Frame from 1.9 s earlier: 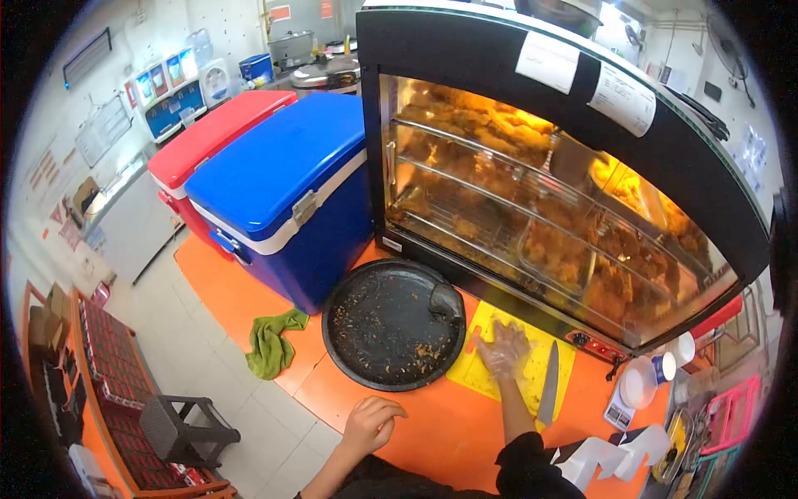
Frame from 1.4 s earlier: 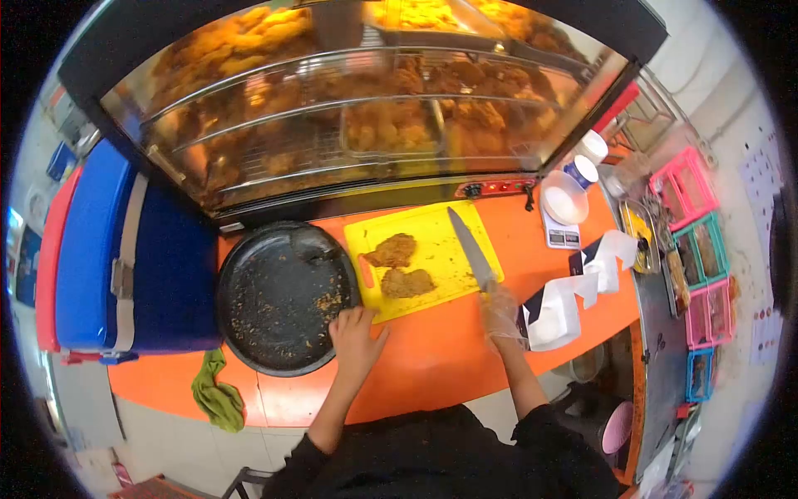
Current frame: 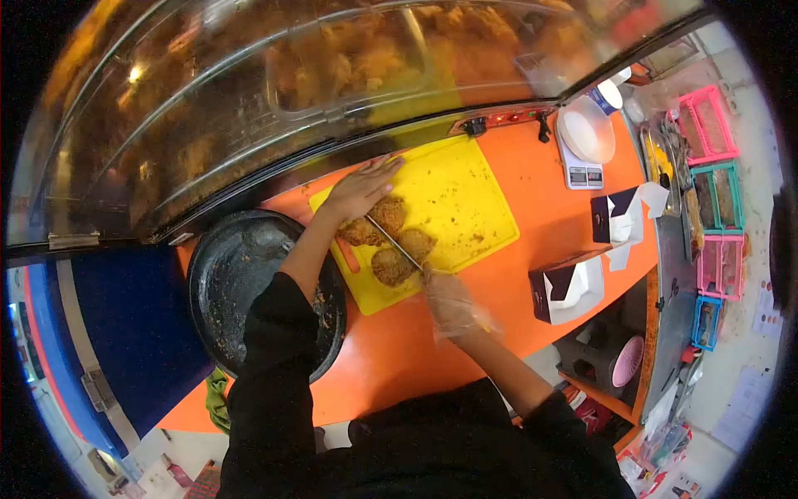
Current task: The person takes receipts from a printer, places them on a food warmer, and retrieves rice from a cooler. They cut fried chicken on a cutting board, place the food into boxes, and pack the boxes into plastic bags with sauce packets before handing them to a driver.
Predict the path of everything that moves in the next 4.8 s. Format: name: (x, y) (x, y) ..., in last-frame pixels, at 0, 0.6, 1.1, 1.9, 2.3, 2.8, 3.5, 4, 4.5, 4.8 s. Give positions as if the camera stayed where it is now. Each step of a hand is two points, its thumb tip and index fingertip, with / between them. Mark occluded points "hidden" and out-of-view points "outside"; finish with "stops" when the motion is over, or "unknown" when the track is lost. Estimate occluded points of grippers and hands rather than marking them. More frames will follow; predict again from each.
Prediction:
yellow-handled knife: (411, 259) (424, 283) (441, 276) (432, 261) (448, 270) (441, 247) (425, 276) (425, 285) (417, 264) (410, 261)
left hand: (391, 187)/(398, 161) (398, 193)/(409, 168) (406, 179)/(419, 162) (406, 183)/(414, 157) (413, 177)/(426, 154) (414, 174)/(424, 154) (397, 187)/(409, 166) (395, 192)/(394, 151) (398, 195)/(404, 164) (391, 188)/(395, 157)
right hand: (424, 280)/(433, 281) (423, 291)/(427, 284) (442, 286)/(449, 283) (433, 276)/(436, 273) (452, 294)/(457, 279) (448, 280)/(452, 274) (433, 299)/(440, 292) (429, 309)/(435, 305) (429, 289)/(432, 285) (422, 286)/(426, 285)

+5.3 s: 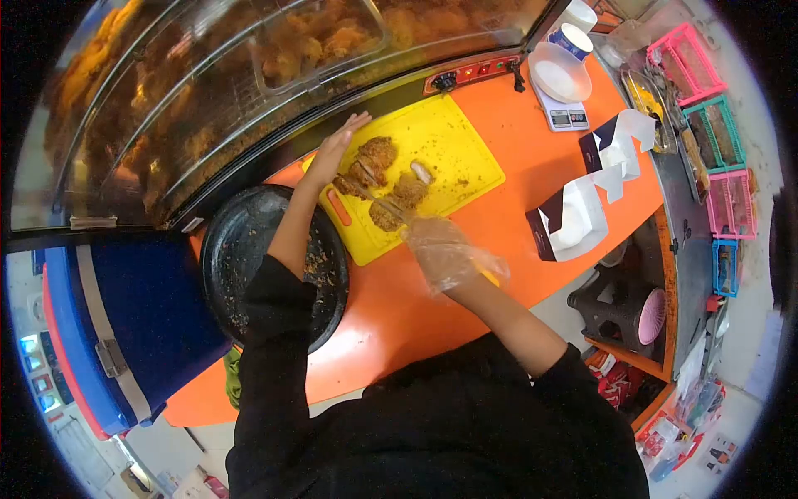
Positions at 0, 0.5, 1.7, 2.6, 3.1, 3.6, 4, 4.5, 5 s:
yellow-handled knife: (399, 218) (387, 216) (390, 216) (472, 164) (484, 177) stops
fried chicken cutlet: (399, 201) (399, 201) (399, 201) (399, 201) (420, 191) (565, 319) (680, 462) (685, 284) (635, 208)
left hand: (351, 131)/(369, 118) (366, 142)/(370, 121) (363, 148)/(366, 124) (296, 355)/(285, 342) (324, 362)/(318, 348) unknown
right hand: (422, 241)/(420, 238) (403, 245)/(405, 239) (409, 236)/(410, 233) (435, 201)/(452, 170) (394, 203)/(405, 194) unknown

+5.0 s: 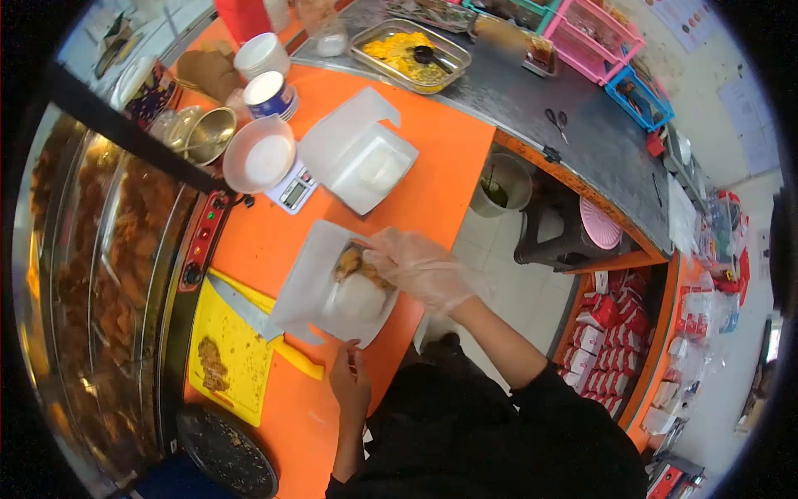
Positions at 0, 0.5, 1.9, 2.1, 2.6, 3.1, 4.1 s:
left hand: (360, 352)/(360, 343) (582, 322)/(579, 315) (715, 308)/(716, 314) (718, 293)/(717, 298) (710, 307)/(716, 295) (714, 320)/(718, 321) (706, 323)/(708, 332)
right hand: (383, 266)/(389, 250) (686, 342)/(675, 326) (705, 395)/(700, 402) (710, 393)/(705, 401) (715, 380)/(712, 389) (710, 385)/(708, 390) (689, 355)/(686, 359)

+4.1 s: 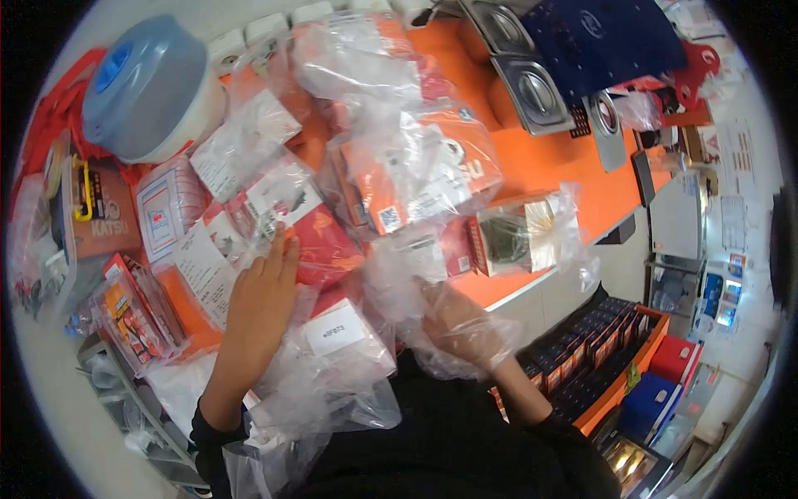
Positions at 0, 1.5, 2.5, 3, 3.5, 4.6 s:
clear plastic bag with food bowl: (411, 306) (446, 362) (487, 369) hidden hidden hidden
left hand: (291, 291)/(290, 238) (387, 403)/(383, 381) (476, 370)/(471, 352) unknown
right hand: (431, 318)/(426, 285) (471, 337)/(459, 316) (467, 353)/(457, 326) (674, 188)/(629, 76) unknown

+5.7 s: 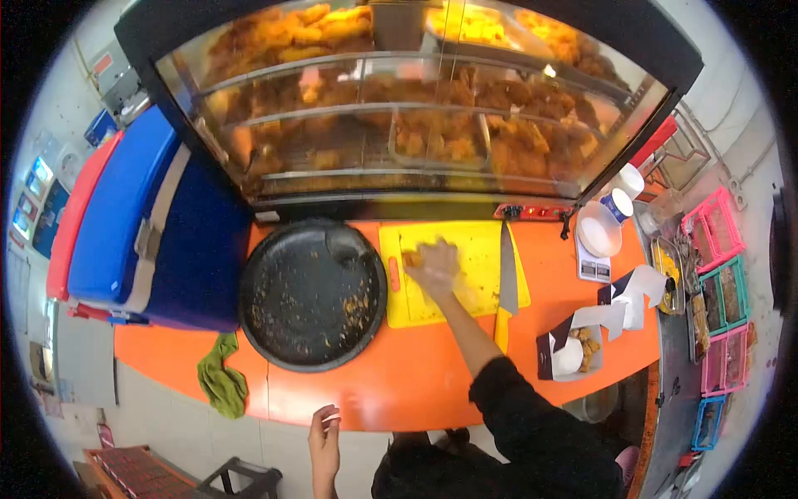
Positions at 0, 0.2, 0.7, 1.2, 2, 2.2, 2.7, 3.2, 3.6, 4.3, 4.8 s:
darker fried chicken cutlet: (421, 259) (436, 275) (557, 273) (626, 270) (460, 282) stops
paper takeaway box with rice: (570, 349) (570, 349) (570, 349) (570, 349) (570, 349) (570, 349) (570, 349) (581, 338) stops
left hand: (339, 422)/(335, 409) (357, 366)/(357, 352) (429, 380)/(429, 371) (417, 426)/(417, 417) (396, 442)/(395, 430) (395, 439)/(395, 428) (398, 414)/(400, 407) (389, 415)/(391, 408) (388, 418)/(391, 409) (402, 418)/(404, 410) (404, 425)/(404, 418)
right hand: (404, 272)/(418, 250) (424, 276)/(437, 262) (592, 260)/(570, 239) (670, 270)/(645, 236) (488, 273)/(498, 255) (480, 285)/(481, 269) (532, 327)/(530, 317) (538, 313)/(540, 311) (511, 289)/(513, 269) (602, 361)/(588, 347) (640, 473)/(607, 482)

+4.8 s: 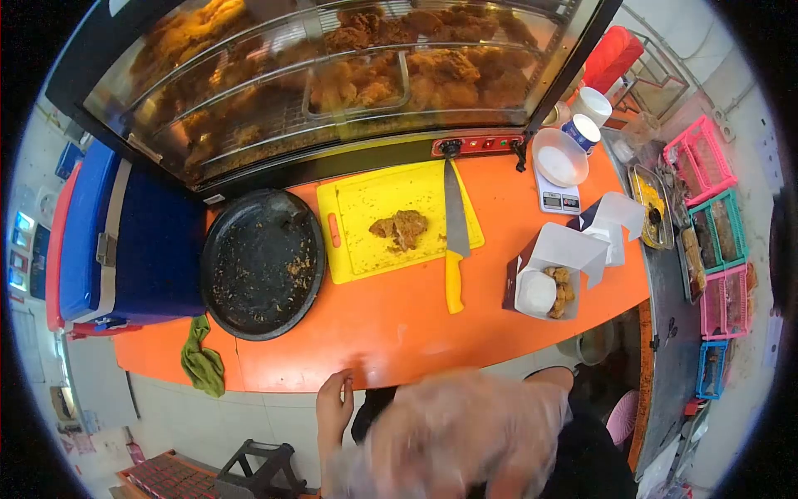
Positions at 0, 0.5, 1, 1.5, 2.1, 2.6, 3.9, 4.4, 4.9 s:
darker fried chicken cutlet: (400, 230) (400, 230) (425, 205) (648, 234) (612, 250) (605, 241) stops
paper takeaway box with rice: (546, 281) (546, 281) (546, 281) (546, 281) (546, 281) (546, 281) (546, 281) (536, 281) (531, 273)
left hand: (349, 384)/(349, 376) (339, 394)/(340, 387) (323, 394)/(324, 385) (533, 357)/(543, 351) (609, 282)/(607, 260) (599, 304)/(604, 284) (383, 142)/(384, 131) (522, 296)/(508, 294) (519, 295)/(504, 299)
right hand: outside (373, 223)/(392, 194) (418, 183)/(413, 191) (671, 241)/(662, 216) (618, 257)/(621, 242) (622, 241)/(617, 226) (651, 265)/(647, 269) (626, 243)/(622, 244) (627, 260)/(624, 251)

